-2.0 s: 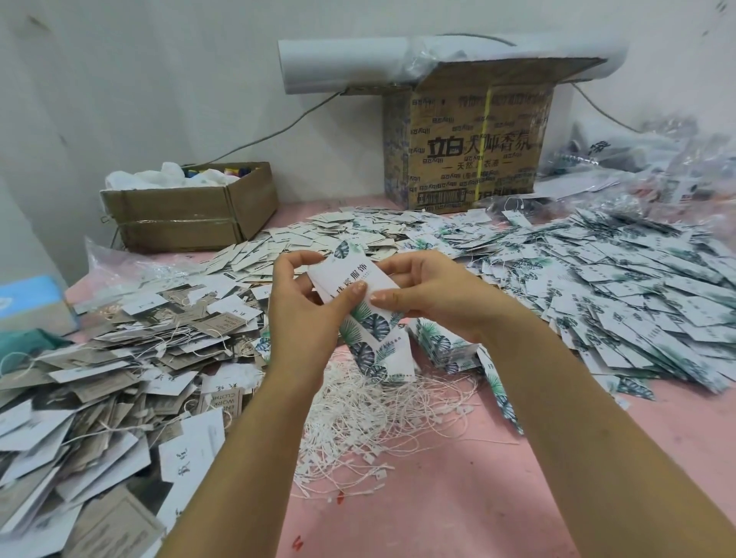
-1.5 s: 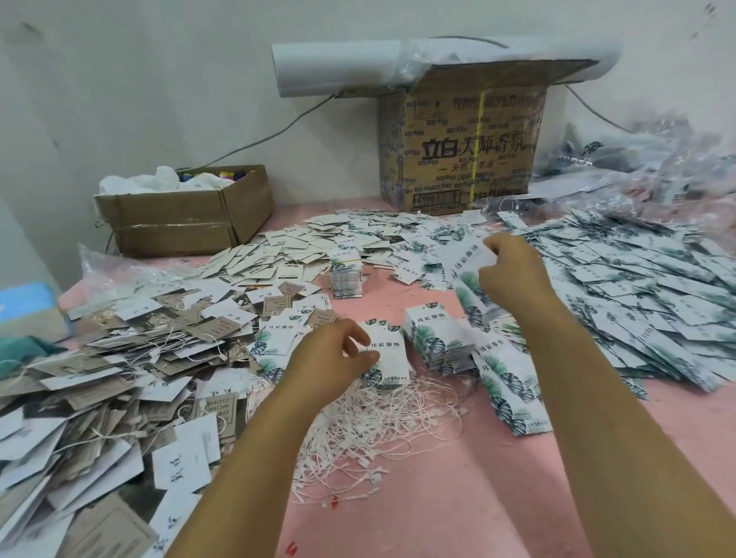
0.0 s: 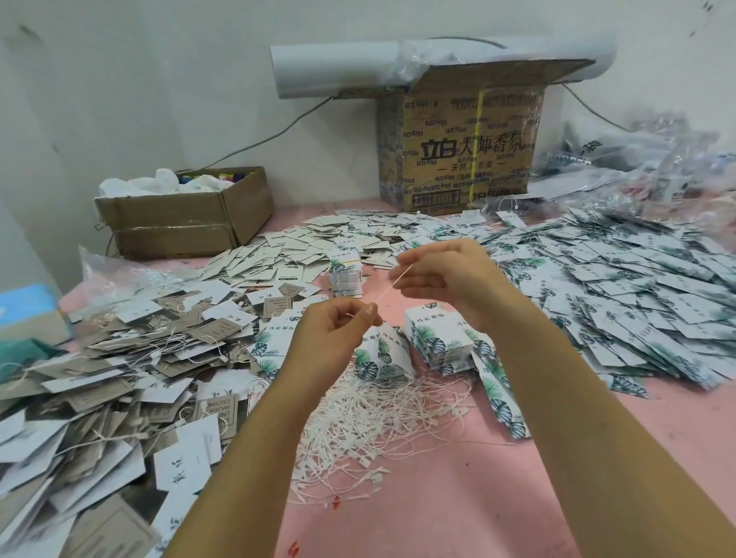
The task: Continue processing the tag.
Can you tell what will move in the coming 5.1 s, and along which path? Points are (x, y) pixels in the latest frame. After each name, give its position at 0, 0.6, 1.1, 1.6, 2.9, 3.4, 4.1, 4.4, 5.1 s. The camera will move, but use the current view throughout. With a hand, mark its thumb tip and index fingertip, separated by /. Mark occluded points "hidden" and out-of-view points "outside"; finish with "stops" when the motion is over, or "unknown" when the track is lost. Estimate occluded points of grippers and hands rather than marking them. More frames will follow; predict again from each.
white leaf-print tag set: (435, 322) (435, 322) (435, 322) (435, 322) (385, 303) (379, 321) (384, 322) stops
white tag string: (388, 288) (444, 261) (387, 319) hidden hidden (396, 279) (383, 275) (372, 278) (372, 276)
left hand: (373, 301)/(381, 321) (381, 343)/(390, 356) (381, 321)/(389, 343) (377, 317)/(383, 311) (388, 336)/(385, 310) (362, 298)/(368, 292) (368, 289)/(371, 286) (370, 289)/(372, 281) (351, 290)/(382, 279)
right hand: (408, 270)/(395, 267) (456, 251)/(451, 239) (401, 322)/(369, 298) (426, 292)/(431, 292) (390, 284)/(402, 298) (399, 270)/(398, 289) (385, 270)/(383, 268) (372, 274)/(372, 278) (372, 276)/(373, 278)

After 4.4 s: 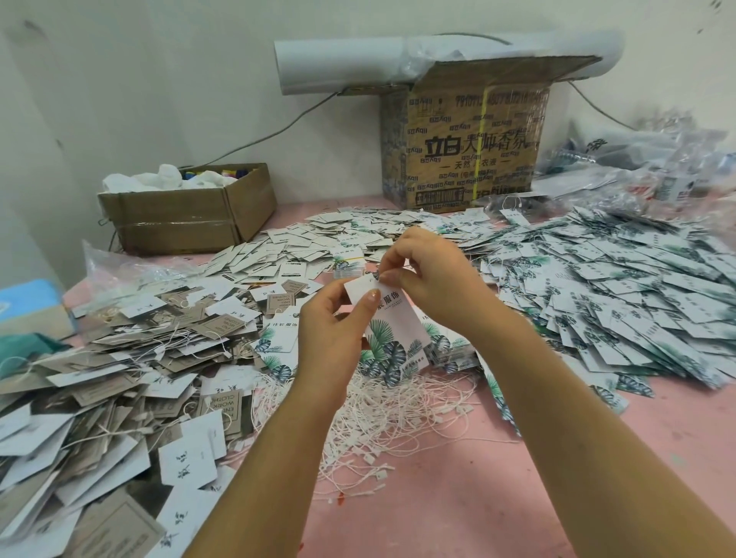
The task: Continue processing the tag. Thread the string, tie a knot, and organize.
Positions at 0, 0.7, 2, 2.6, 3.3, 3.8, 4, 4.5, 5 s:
white leaf-print tag set: (390, 320) (394, 319) (340, 347) (369, 353) (377, 351) (378, 353) (376, 353) (374, 354) (379, 349)
white tag string: (377, 275) (378, 272) (375, 268) (377, 286) (374, 294) (376, 298) (373, 296) (380, 302) (375, 294)
left hand: (375, 285)/(377, 278) (356, 287)/(387, 276) (322, 287)/(322, 283) (375, 291)/(372, 271) (375, 294)/(365, 272) (378, 295)/(367, 273) (377, 294)/(365, 272) (381, 298)/(365, 273) (397, 305)/(359, 282)
right hand: (377, 271)/(377, 274) (377, 273)/(378, 274) (420, 259)/(419, 270) (380, 282)/(377, 278) (376, 292)/(369, 289) (375, 291)/(371, 295) (373, 294)/(369, 293) (375, 299)/(377, 297) (368, 284)/(370, 289)

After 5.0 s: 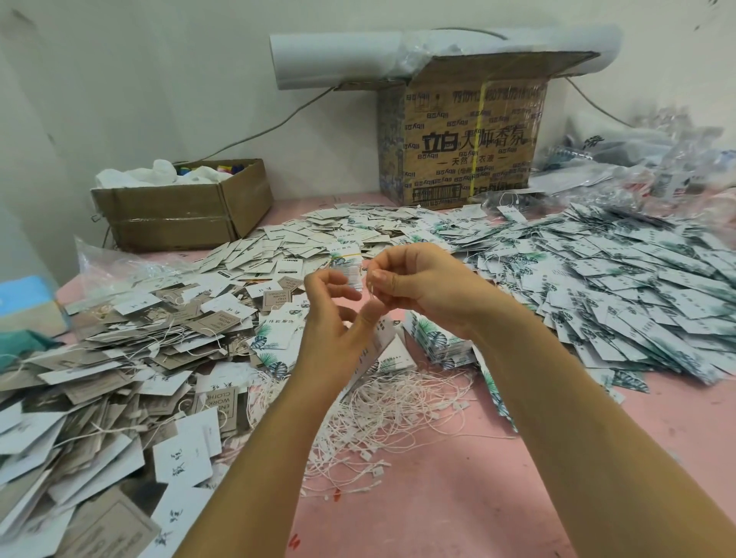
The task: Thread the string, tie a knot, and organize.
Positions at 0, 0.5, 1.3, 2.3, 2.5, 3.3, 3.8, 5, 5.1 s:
white leaf-print tag set: (375, 345) (363, 312) (380, 289) (491, 352) stops
white leaf-print tag set: hidden (438, 318) (438, 318) (438, 318) (438, 318) (438, 318) (432, 313) (396, 291) (389, 307)
white tag string: (371, 290) (387, 254) hidden hidden hidden hidden hidden hidden hidden
left hand: (393, 301)/(355, 278) (377, 318)/(348, 271) (390, 298)/(338, 257) (384, 331)/(386, 341) (385, 315)/(386, 326) (371, 329)/(343, 336) (359, 347)/(349, 359) (381, 309)/(386, 317) (370, 290)/(375, 291)
right hand: (364, 280)/(366, 285) (401, 249)/(401, 239) (392, 286)/(385, 277) (489, 300)/(490, 305) (459, 285)/(460, 293) (418, 293)/(427, 293) (431, 326)/(467, 313) (394, 285)/(420, 294) (387, 298)/(405, 309)

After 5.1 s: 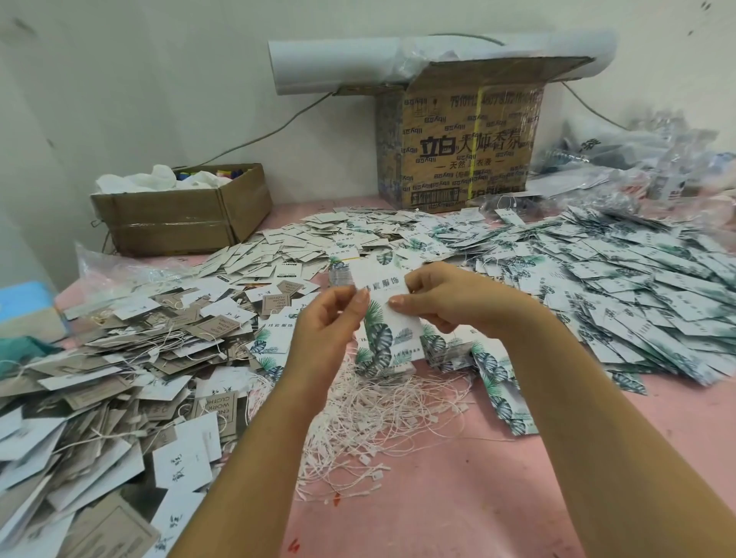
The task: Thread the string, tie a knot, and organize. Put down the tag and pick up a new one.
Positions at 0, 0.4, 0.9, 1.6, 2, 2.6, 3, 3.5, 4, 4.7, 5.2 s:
white leaf-print tag set: (388, 311) (366, 322) (364, 321) (369, 318) (367, 319) (368, 320) (374, 321) (376, 322) (373, 325) (334, 321) (364, 352)
white tag string: hidden (390, 283) (375, 268) (377, 255) (374, 251) (381, 259) (371, 269) (372, 271) (360, 275) (370, 271) (373, 269)
left hand: (369, 294)/(373, 295) (351, 286)/(357, 278) (346, 282)/(355, 271) (352, 281)/(356, 275) (349, 280)/(355, 269) (346, 281)/(359, 275) (352, 280)/(366, 271) (359, 280)/(373, 267) (361, 282)/(361, 274) (306, 286)/(307, 282) (351, 283)/(356, 267)
right hand: (386, 302)/(403, 312) (392, 268)/(395, 290) (382, 258)/(375, 268) (388, 243)/(376, 246) (380, 256)/(371, 245) (378, 253)/(381, 268) (373, 269)/(370, 266) (372, 270)/(369, 275) (361, 279)/(359, 280) (418, 240)/(427, 266) (392, 266)/(392, 263)

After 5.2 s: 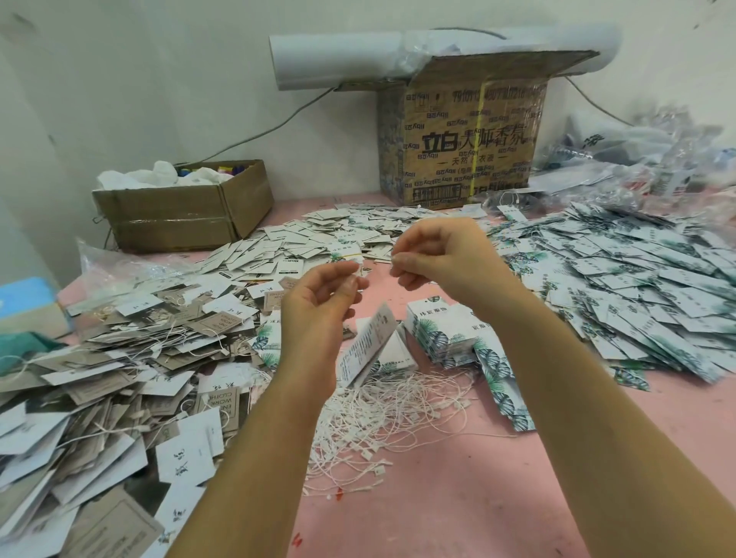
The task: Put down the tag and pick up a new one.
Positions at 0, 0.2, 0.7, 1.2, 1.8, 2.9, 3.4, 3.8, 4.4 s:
white leaf-print tag set: (367, 347) (372, 347) (371, 348) (365, 350) (376, 341) (372, 303) (424, 279) (500, 306) (500, 347)
white tag string: (375, 265) (368, 276) (361, 273) (373, 287) (366, 281) hidden hidden hidden hidden
left hand: (353, 278)/(359, 263) (366, 279)/(365, 267) (370, 277)/(358, 269) (377, 275)/(350, 265) (371, 271)/(360, 269) (361, 291)/(326, 260) (404, 314)/(374, 293) (414, 363)/(411, 369) (412, 317)/(426, 333)
right hand: (394, 261)/(394, 258) (369, 277)/(369, 277) (365, 278)/(359, 275) (371, 279)/(366, 277) (365, 271)/(363, 280) (378, 278)/(366, 299) (431, 266)/(420, 273) (508, 281)/(503, 283) (491, 291)/(497, 288)

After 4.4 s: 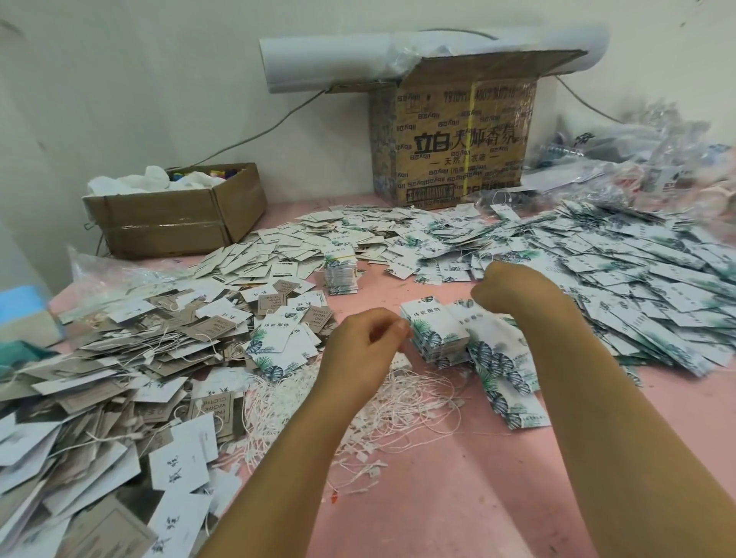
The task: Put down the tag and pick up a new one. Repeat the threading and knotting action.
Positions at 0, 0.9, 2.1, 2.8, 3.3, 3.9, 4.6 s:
white tag string: hidden (396, 303) (410, 281) hidden hidden hidden hidden
left hand: (404, 318)/(418, 334) (380, 298)/(396, 313) (384, 333)/(396, 357) (402, 333)/(386, 407) (372, 348)/(348, 352) (373, 346)/(349, 368) (354, 344)/(354, 372)
right hand: (483, 291)/(489, 287) (392, 285)/(423, 308) (434, 235)/(435, 241) (428, 301)/(471, 297) (430, 325)/(461, 312) (428, 321)/(461, 308) (425, 314)/(465, 309)

